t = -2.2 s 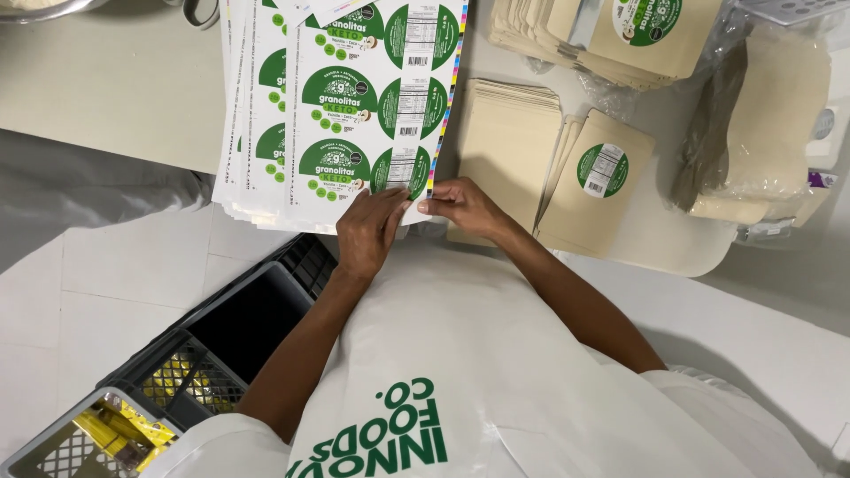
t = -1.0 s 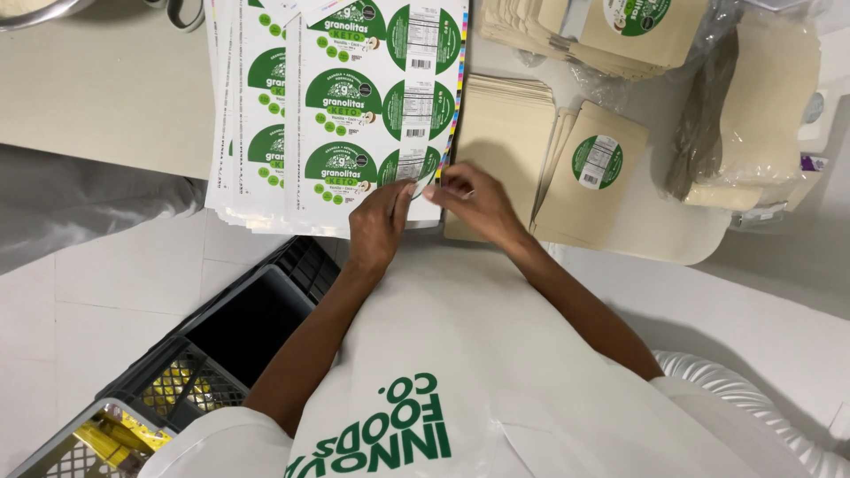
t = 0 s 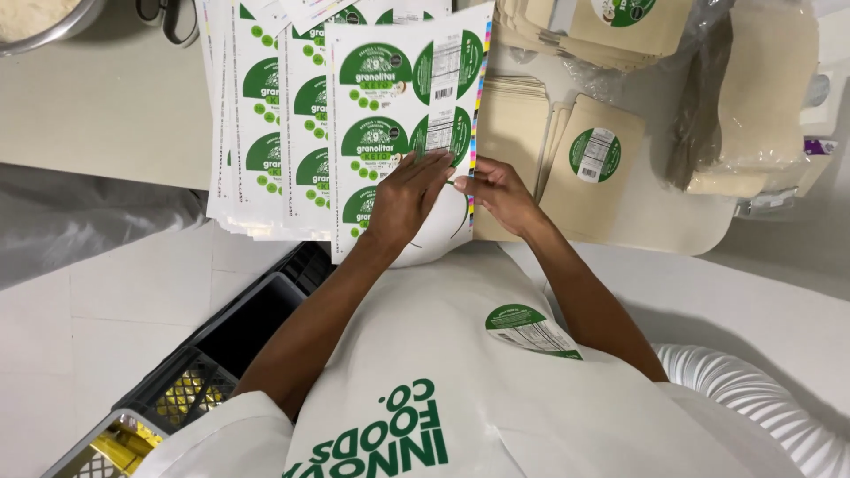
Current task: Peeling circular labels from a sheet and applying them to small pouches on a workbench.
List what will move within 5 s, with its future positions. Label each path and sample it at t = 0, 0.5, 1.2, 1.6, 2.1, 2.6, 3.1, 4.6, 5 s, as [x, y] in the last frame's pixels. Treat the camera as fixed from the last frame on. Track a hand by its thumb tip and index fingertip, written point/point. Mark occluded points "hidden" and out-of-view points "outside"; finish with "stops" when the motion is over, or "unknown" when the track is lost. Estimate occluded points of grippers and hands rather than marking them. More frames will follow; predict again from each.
white sheet of green labels: [405, 135] [423, 129] [428, 132] [412, 73] outside stops
round green nutrition label: [440, 138] [417, 291] [413, 280] [413, 280] [413, 280] [413, 280] [413, 280] [493, 161] [493, 157]
round green nutrition label: [448, 66] [448, 66] [462, 65] outside [335, 61] [507, 164] [498, 157] [598, 151] [598, 151]
left hand: [456, 173]/[457, 158] [405, 311]/[420, 311] [453, 110]/[468, 93] outside [301, 94]/[291, 76] [487, 147]/[474, 151] [472, 135]/[465, 127] [485, 128]/[480, 133] [479, 126]/[472, 111]
right hand: [452, 181]/[446, 159] [503, 139]/[490, 126] [474, 118]/[464, 104] [488, 49]/[495, 27] [460, 5]/[447, 26] [532, 150]/[526, 171] [517, 139]/[532, 151] [530, 131]/[531, 149] [523, 126]/[542, 125]

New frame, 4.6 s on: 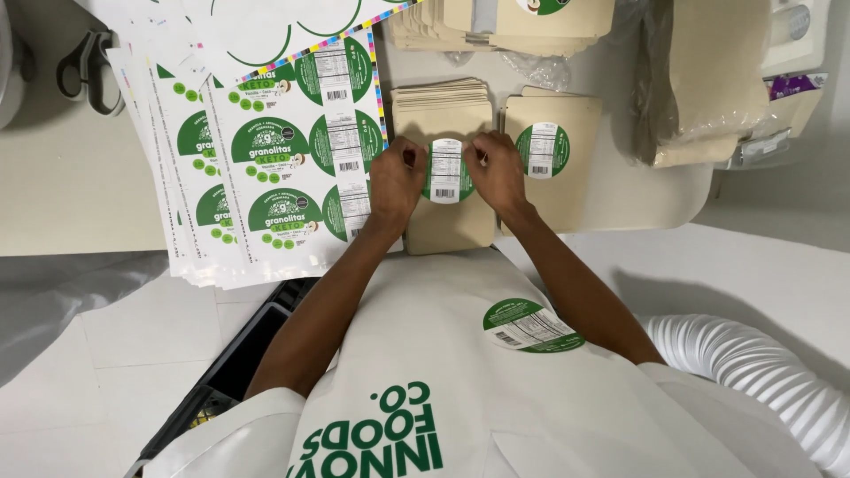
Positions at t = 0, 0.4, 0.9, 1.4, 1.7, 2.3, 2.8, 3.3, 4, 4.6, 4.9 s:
white sheet of green labels: [305, 149] [305, 149] [305, 149] [305, 149] [305, 149] [305, 149] [305, 149] [305, 149] [311, 155] [334, 158] [345, 160]
round green nutrition label: [531, 327] [531, 327] [531, 327] [530, 294] [464, 178] [445, 166] [457, 176] [552, 149] stops
round green nutrition label: [446, 171] [446, 166] [457, 169] [544, 152] [544, 152] [544, 152] [544, 152] hidden hidden hidden hidden
round green nutrition label: [349, 210] [349, 210] [349, 210] [349, 210] [349, 210] [349, 210] [349, 210] [349, 210] [355, 205] [315, 183] [491, 365]
beige paper pouch: [449, 181] [449, 181] [459, 183] [551, 165] [551, 161] [551, 161] [551, 161] hidden hidden hidden hidden
beige paper pouch: hidden hidden hidden [444, 173] [444, 173] [444, 173] [457, 187] [554, 164] stops
left hand: [421, 148]/[417, 153] [420, 143]/[410, 128] [431, 140]/[424, 125] [503, 259]/[505, 255] [430, 166]/[432, 167] [406, 141]/[405, 125] [422, 145]/[417, 131] [376, 254]/[373, 243] [349, 240]/[351, 231] [272, 219]/[279, 207] [401, 457]/[453, 410]
right hand: [468, 142]/[472, 159] [462, 137]/[482, 131] [490, 193]/[506, 177] [563, 157]/[572, 155] [496, 150]/[486, 166] [465, 145]/[478, 142] [491, 192]/[504, 180] [483, 176]/[479, 176] [359, 242]/[356, 234] [407, 229]/[421, 231] [405, 183]/[405, 175]

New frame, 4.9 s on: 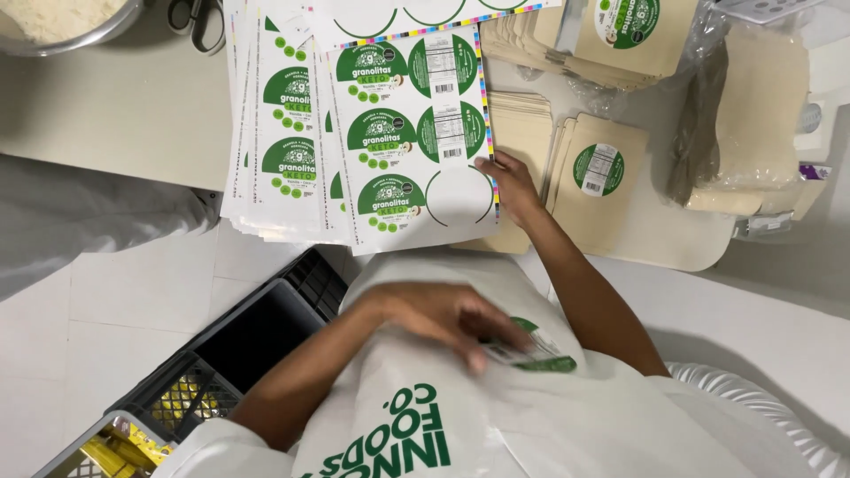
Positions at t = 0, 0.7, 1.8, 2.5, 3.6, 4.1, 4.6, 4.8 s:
white sheet of green labels: [414, 135] [408, 149] [416, 126] [421, 96] [413, 2] stops
round green nutrition label: [529, 348] [537, 327] stops
round green nutrition label: [450, 133] [443, 157] [410, 287] stops
round green nutrition label: [442, 65] [442, 65] [442, 65] [329, 6] [519, 177] [497, 171] [498, 170] [507, 178]
beige paper pouch: [522, 146] [522, 146] [522, 146] [522, 146] [522, 146] [522, 146] [531, 162] [539, 166]
left hand: [485, 377]/[527, 351] [446, 189]/[449, 175] [434, 139]/[431, 83] [291, 9]/[295, 6] [497, 166]/[486, 152] [491, 145]/[489, 141] [483, 126]/[488, 116] [508, 135]/[506, 123]
right hand: [475, 161]/[474, 155] [439, 193]/[436, 179] [467, 137]/[465, 115] [480, 81]/[479, 77] [554, 156]/[545, 165] [528, 152]/[531, 168] [492, 213]/[495, 181] [532, 192]/[554, 188]

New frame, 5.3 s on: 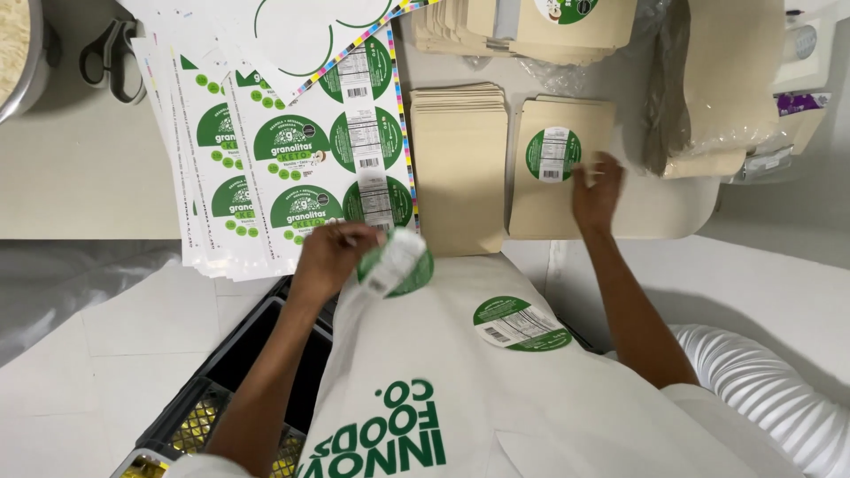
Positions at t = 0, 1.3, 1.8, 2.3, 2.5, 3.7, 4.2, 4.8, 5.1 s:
white sheet of green labels: [328, 147] [328, 147] [328, 147] [328, 147] [328, 147] [328, 147] [304, 153] [363, 164] [363, 160]
round green nutrition label: [522, 324] [522, 324] [528, 317] [465, 181] [458, 174] [567, 159] stops
round green nutrition label: [396, 263] [462, 173] [557, 155] [557, 155] [557, 155] hidden hidden hidden hidden
round green nutrition label: [377, 204] [377, 204] [377, 204] [377, 204] [377, 204] [377, 204] [343, 208] [317, 201] [454, 394]
beige paper pouch: [458, 181] [467, 188] [563, 168] [563, 168] [563, 168] hidden hidden hidden hidden
left hand: [377, 239]/[380, 236] [441, 136]/[440, 125] [515, 292]/[518, 287] [440, 168]/[434, 172] [432, 162]/[427, 164] [395, 235]/[394, 230] [380, 230]/[369, 207] [305, 225]/[307, 249] [408, 447]/[473, 372]
right hand: [577, 165]/[601, 152] [493, 204]/[515, 174] [593, 173]/[623, 164] [493, 156]/[497, 179] [481, 153]/[489, 169] [472, 177]/[463, 186] [373, 226]/[368, 219] [456, 228]/[451, 217] [432, 176]/[432, 169]

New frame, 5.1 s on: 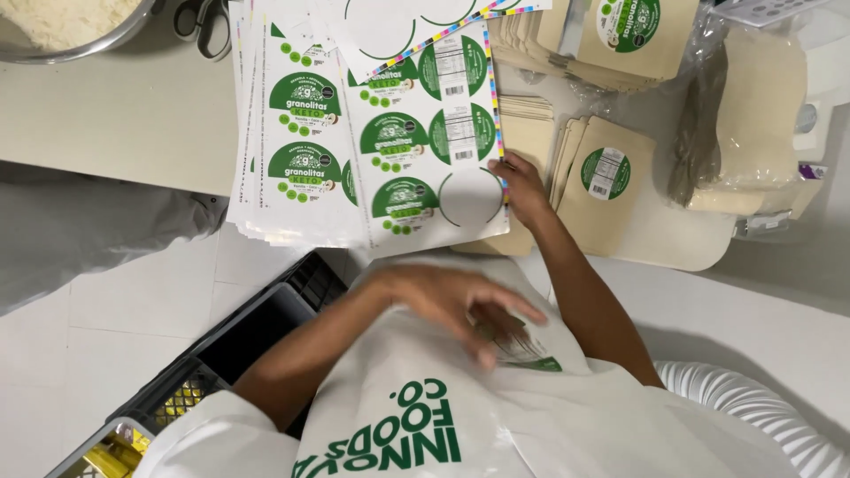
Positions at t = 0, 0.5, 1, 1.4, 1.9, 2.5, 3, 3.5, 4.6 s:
white sheet of green labels: [425, 139] [438, 142] [467, 136] [459, 139] [432, 162] [417, 1] [423, 32] stops
round green nutrition label: [518, 345] [540, 312] stops
round green nutrition label: [462, 134] [467, 148] [425, 177] [424, 282] [424, 282] [424, 282] [424, 282] [424, 282] [439, 220]
round green nutrition label: [453, 66] [453, 66] [453, 66] [453, 66] [471, 82] [347, 112] [507, 180] [500, 174] [606, 163]
beige paper pouch: [526, 146] [526, 146] [526, 146] [526, 146] [526, 146] [526, 146] [526, 146] [526, 146] [612, 177]
left hand: [495, 367]/[545, 321] [474, 183]/[481, 169] [413, 211]/[410, 206] [480, 162]/[495, 106] [420, 95]/[430, 92] [314, 123]/[313, 107] [498, 160]/[482, 161] [482, 156]/[476, 149] [445, 189]/[445, 188]
right hand: [489, 163]/[488, 158] [480, 185]/[473, 171] [538, 180]/[529, 181] [490, 144]/[492, 128] [474, 137]/[475, 141] [487, 33]/[486, 41] [535, 169]/[528, 178] [527, 158]/[532, 176] [612, 184]/[614, 180]

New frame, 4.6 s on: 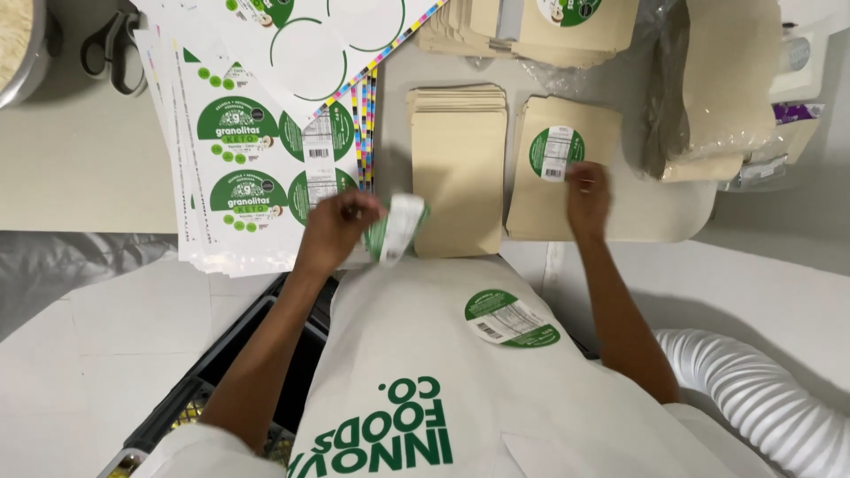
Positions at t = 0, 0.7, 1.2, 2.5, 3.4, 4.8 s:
white sheet of green labels: [332, 37] [332, 37] [332, 37] [332, 37] [332, 13] [295, 43]
round green nutrition label: [511, 319] [511, 319] [511, 319] [459, 174] [556, 149] [566, 155]
round green nutrition label: [396, 228] [455, 169] [459, 171] [566, 152] hidden hidden
beige paper pouch: [457, 182] [457, 182] [463, 187] [572, 167] hidden hidden
beige paper pouch: hidden hidden hidden [461, 188] [559, 161] [560, 169]
left hand: [380, 210]/[381, 208] [434, 151]/[423, 154] [431, 137]/[427, 128] [438, 155]/[433, 158] [362, 77]/[325, 25] [366, 237]/[363, 238]
right hand: [570, 170]/[571, 167] [477, 147]/[489, 163] [482, 207]/[496, 174] [484, 151]/[495, 168] [595, 169]/[603, 164] [394, 202]/[395, 211]

